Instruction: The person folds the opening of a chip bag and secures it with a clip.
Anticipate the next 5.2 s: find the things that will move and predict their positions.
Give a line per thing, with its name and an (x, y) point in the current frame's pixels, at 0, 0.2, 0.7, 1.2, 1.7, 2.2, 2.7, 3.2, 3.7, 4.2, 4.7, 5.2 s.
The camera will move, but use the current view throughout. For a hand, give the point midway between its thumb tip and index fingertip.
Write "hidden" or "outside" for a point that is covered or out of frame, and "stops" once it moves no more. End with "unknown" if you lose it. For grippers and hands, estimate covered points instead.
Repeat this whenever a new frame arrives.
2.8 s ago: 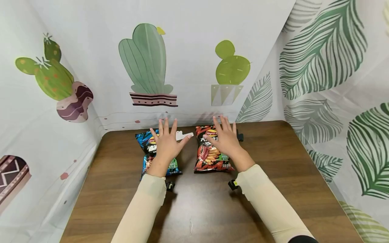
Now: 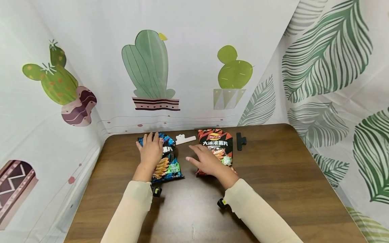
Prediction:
blue chip bag: (162, 158) (162, 158) (161, 159) (163, 161) (165, 162) (166, 162) (167, 163) stops
right hand: (189, 152) (187, 153) (179, 157) (178, 155) (178, 153) (180, 150) (180, 151) (178, 154) (181, 152) stops

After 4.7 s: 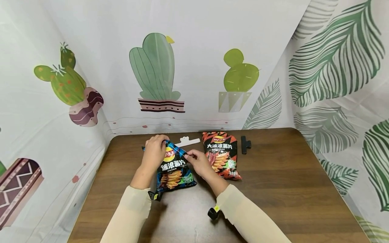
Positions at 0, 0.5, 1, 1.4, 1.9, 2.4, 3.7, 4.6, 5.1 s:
right hand: (186, 157) (187, 156) (188, 155) (188, 155) (189, 153) (187, 158) (181, 162) (185, 149) (186, 141)

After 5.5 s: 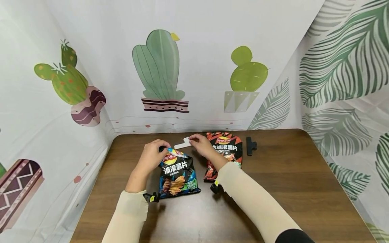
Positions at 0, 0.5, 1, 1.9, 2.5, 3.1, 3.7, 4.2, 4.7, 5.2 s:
right hand: (190, 140) (189, 140) (187, 139) (190, 144) (191, 145) (191, 142) (189, 145) (188, 145) stops

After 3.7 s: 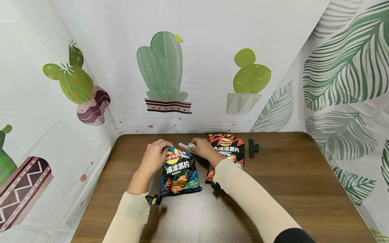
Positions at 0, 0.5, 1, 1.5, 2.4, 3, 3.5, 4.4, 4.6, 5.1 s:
left hand: (171, 148) (172, 148) (172, 147) (172, 147) (172, 147) (172, 147) (172, 146) (171, 146) (172, 145) (162, 140)

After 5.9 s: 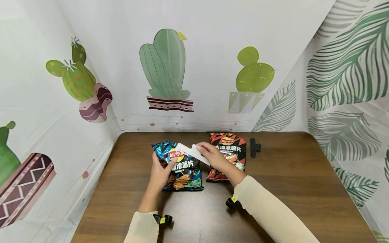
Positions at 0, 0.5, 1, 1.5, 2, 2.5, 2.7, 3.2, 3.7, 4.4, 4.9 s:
left hand: (167, 153) (168, 152) (168, 154) (169, 154) (169, 155) (170, 155) stops

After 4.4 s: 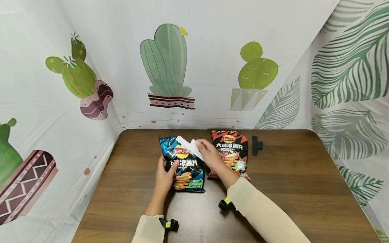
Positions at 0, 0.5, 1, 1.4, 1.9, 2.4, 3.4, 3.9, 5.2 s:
blue chip bag: (184, 165) (183, 165) (179, 162) (175, 159) stops
white bag clip: (191, 148) (191, 148) (186, 143) (181, 140) (182, 139) (184, 140) stops
left hand: (174, 157) (171, 156) (167, 154) (161, 150) (161, 151) stops
right hand: (196, 144) (195, 142) (196, 146) (193, 155) (193, 157) stops

